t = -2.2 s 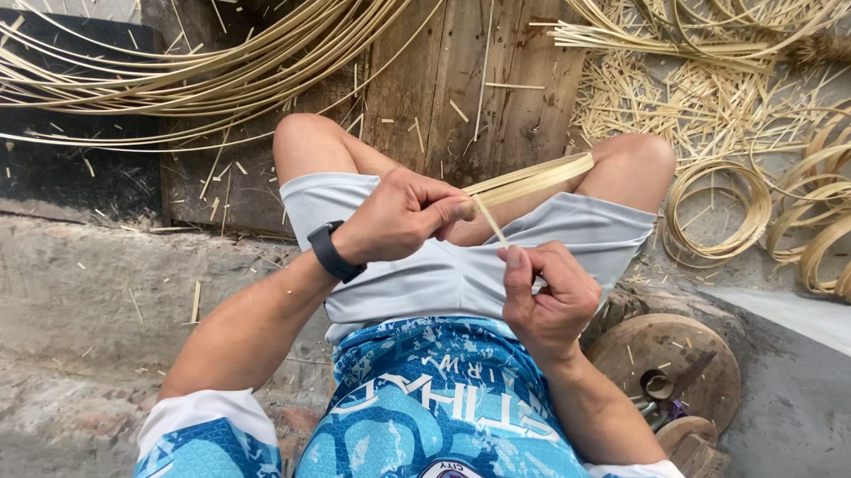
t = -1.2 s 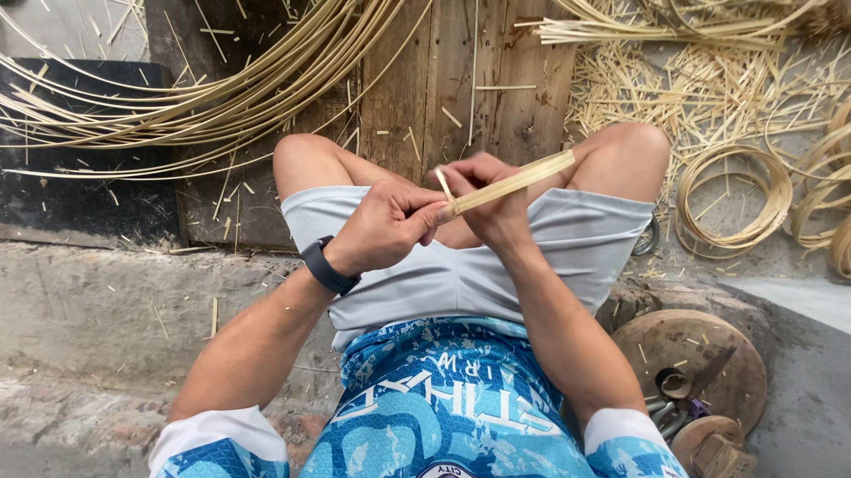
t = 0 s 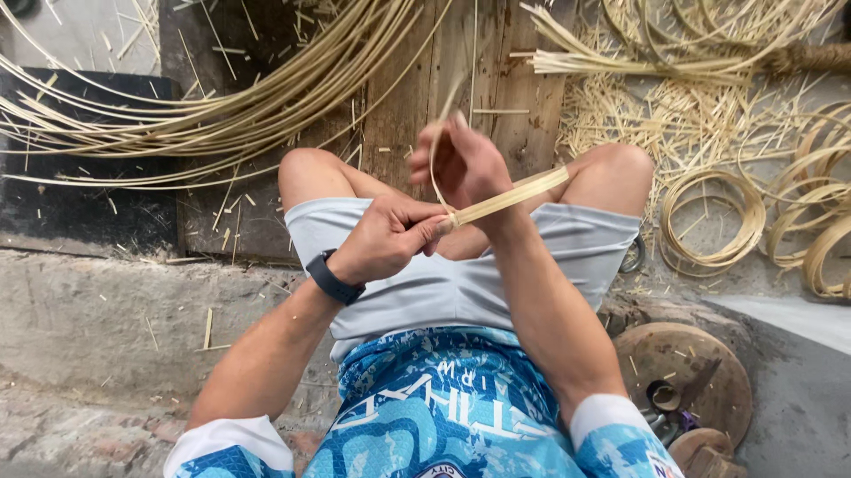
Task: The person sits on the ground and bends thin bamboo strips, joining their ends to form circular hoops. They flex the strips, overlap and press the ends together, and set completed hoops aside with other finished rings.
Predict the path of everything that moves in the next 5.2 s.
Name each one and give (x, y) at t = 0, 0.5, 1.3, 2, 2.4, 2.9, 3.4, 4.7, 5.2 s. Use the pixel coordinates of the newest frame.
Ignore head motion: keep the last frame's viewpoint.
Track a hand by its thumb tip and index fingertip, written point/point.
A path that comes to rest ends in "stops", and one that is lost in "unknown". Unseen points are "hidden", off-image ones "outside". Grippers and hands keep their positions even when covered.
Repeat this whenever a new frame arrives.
bamboo hoop: (492, 204) (483, 210) (459, 162) (518, 194) (436, 142) (438, 135) (454, 265) (459, 304) (473, 310)
thin bamboo binding strip: (437, 139) (484, 138) (409, 192) (472, 222) (443, 199) (408, 171) (371, 203) (413, 194) hidden
left hand: (445, 221)/(457, 225) (459, 214)/(460, 226) (437, 222)/(452, 213) (461, 238)/(466, 248) (445, 210)/(457, 194) (398, 189)/(386, 157) (368, 204)/(374, 198) (409, 194)/(411, 192) (421, 210)/(424, 198)
right hand: (451, 132)/(426, 154) (476, 192)/(474, 197) (430, 196)/(418, 194) (460, 174)/(458, 193) (455, 211)/(449, 201) (415, 177)/(394, 168) (378, 201)/(375, 197) (426, 214)/(414, 205) (428, 183)/(430, 181)

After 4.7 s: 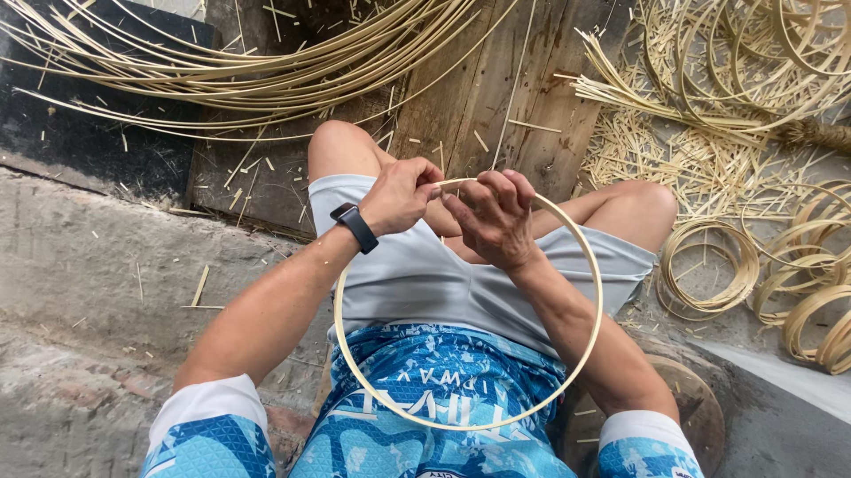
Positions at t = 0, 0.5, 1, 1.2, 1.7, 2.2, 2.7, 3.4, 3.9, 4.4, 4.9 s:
bamboo hoop: (468, 303) (478, 311) (487, 308) (458, 246) (396, 264) (402, 273) (431, 278) (496, 194) (501, 194) (502, 201) (503, 206)
thin bamboo binding strip: (443, 187) hidden hidden hidden hidden hidden hidden (493, 158) (502, 162) (495, 186) (492, 192)
left hand: (436, 187)/(438, 185) (445, 204)/(449, 194) (443, 193)/(446, 184) (450, 173)/(453, 173) (466, 179)/(474, 180) (468, 171)/(475, 174) (469, 158)/(460, 180) (482, 158)/(494, 147) (487, 159)/(499, 144) (487, 173)/(495, 161) (489, 193)/(495, 171)
right hand: (455, 207)/(446, 197) (458, 179)/(460, 178) (460, 189)/(457, 185) (474, 186)/(469, 179) (480, 194)/(484, 192) (477, 194)/(482, 191) (489, 200)/(496, 196) (546, 152)/(544, 149) (521, 171)/(505, 187) (497, 198)/(493, 220) (499, 210)/(491, 219)

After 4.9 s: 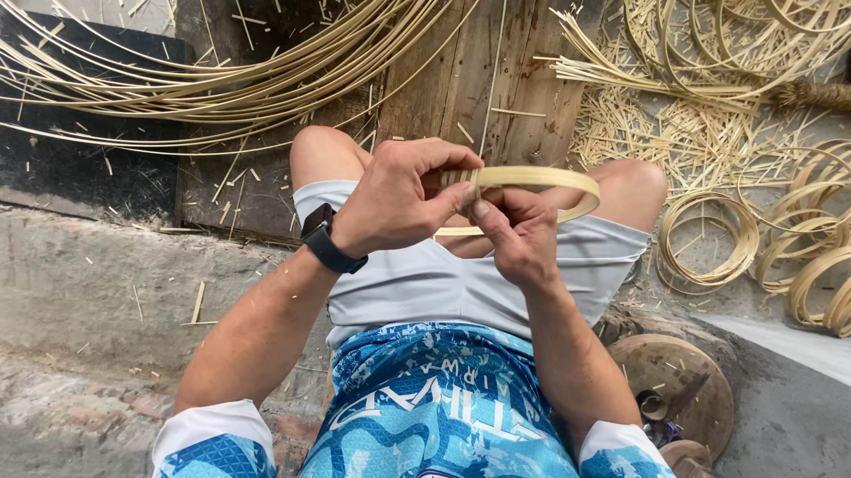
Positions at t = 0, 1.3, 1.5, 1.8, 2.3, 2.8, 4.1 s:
bamboo hoop: (485, 199) (493, 244) (493, 242) (458, 93) (460, 122) (490, 88) hidden
left hand: (469, 188)/(473, 165) (428, 88)/(423, 170) (424, 82)/(425, 169) (330, 51)/(373, 89) (334, 50)/(346, 89) (337, 66)/(368, 97) (300, 125)/(298, 122)
right hand: (483, 204)/(476, 213) (443, 155)/(474, 149) (434, 156)/(475, 146) (630, 60)/(588, 67) (599, 102)/(566, 100) (622, 119)/(589, 126) (656, 161)/(653, 155)

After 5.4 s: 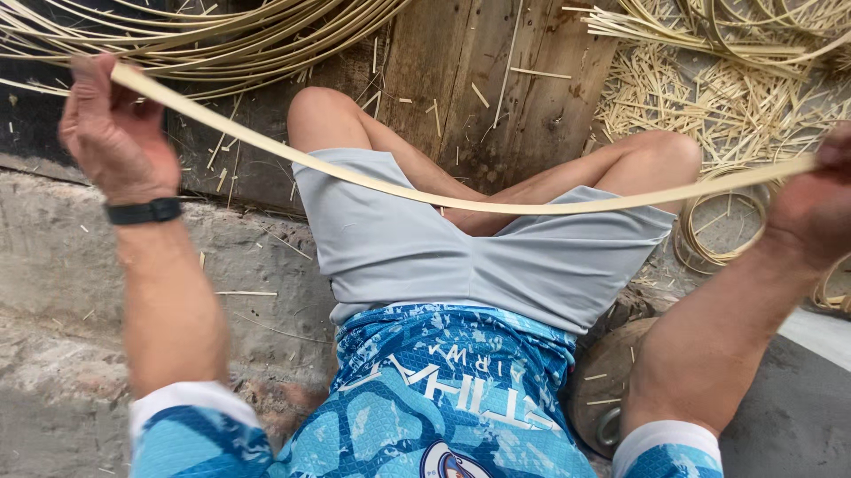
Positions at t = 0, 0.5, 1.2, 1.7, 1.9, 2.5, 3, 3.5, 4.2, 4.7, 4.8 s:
wide flat bamboo hoop strip: (465, 204) (477, 182) (494, 195) (515, 207) (514, 217) (506, 226) (505, 228) (521, 159) (478, 64) (410, 48) (418, 36)
left hand: (93, 69)/(123, 70) (482, 112)/(480, 129) (503, 173)/(499, 186) (499, 205)/(487, 223) (502, 215)/(497, 230) (495, 245)/(481, 260) (493, 244)/(482, 259) (464, 198)/(473, 204) (391, 154)/(407, 162) (352, 149)/(374, 161) (359, 145)/(381, 151)
right hand: (810, 131)/(832, 110) (568, 166)/(523, 158) (544, 199)/(558, 169) (536, 221)/(550, 194) (539, 222)/(547, 209) (523, 242)/(536, 248) (523, 253)/(529, 250) (666, 173)/(642, 185) (554, 102)/(539, 113) (496, 100)/(487, 94) (496, 106)/(490, 100)

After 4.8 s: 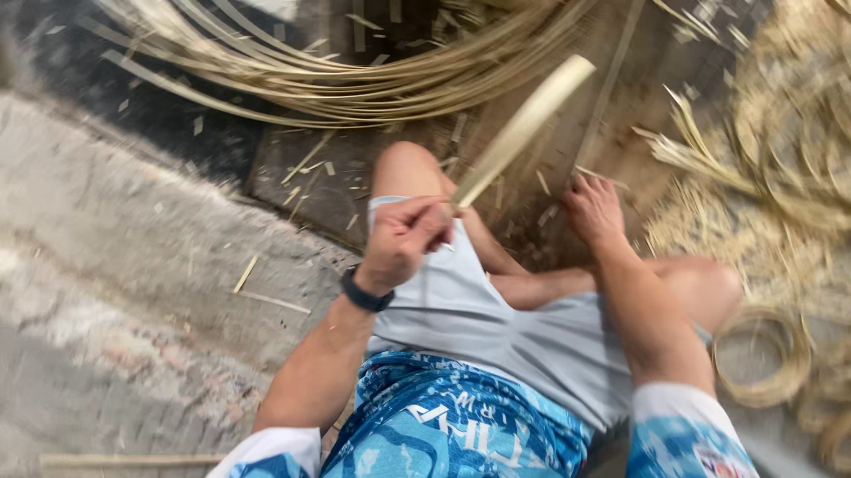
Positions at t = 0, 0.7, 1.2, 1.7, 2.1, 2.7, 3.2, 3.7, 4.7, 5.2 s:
wide flat bamboo hoop strip: (519, 135) (520, 131) (525, 134) (541, 163) (542, 179) (543, 196) (544, 203) (607, 281) (620, 292) (565, 184)
long thin bamboo binding strip: (609, 86) (609, 86) (605, 95) (518, 232) (502, 226) (523, 213) (529, 154) (625, 181) (614, 239) (521, 214)
left hand: (442, 208)/(457, 217) (452, 201)/(470, 205) (467, 203)/(482, 206) (494, 223)/(509, 223) (497, 234)/(508, 238) (520, 237)/(529, 235) (533, 233)/(532, 242) (545, 284)/(547, 297) (542, 291)/(540, 302) (541, 252)/(545, 251)
right hand: (556, 196)/(551, 189) (584, 174)/(593, 178) (580, 170)/(577, 164) (532, 242)/(535, 234) (520, 247)/(522, 246) (554, 228)/(568, 214) (551, 226)/(544, 234) (566, 194)/(554, 210) (546, 212)/(541, 222) (558, 258)/(564, 246)

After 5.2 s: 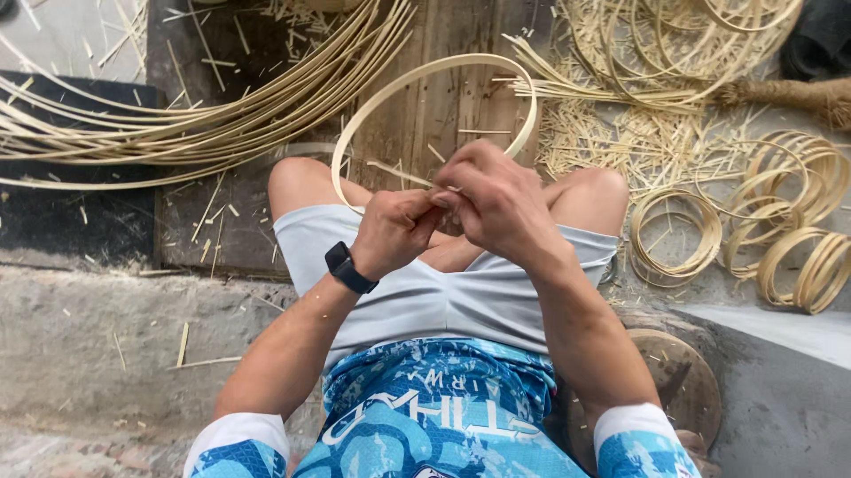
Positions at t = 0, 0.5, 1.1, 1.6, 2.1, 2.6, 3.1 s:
wide flat bamboo hoop strip: (433, 137) (522, 216) (445, 110) (386, 126) (426, 260) (392, 270) (373, 279)
long thin bamboo binding strip: (402, 175) (451, 119) (319, 126) (358, 175) (460, 165) (402, 139) (392, 146)
left hand: (439, 206)/(444, 204) (461, 241)/(465, 252) (409, 187)/(414, 171) (333, 194)/(316, 173) (378, 185)/(382, 192) (401, 178)/(409, 191) (397, 181)/(411, 188)
right hand: (447, 202)/(446, 189) (435, 170)/(434, 183) (432, 214)/(430, 208) (325, 173)/(308, 178) (379, 200)/(377, 193) (415, 181)/(420, 180) (422, 186)/(424, 184)

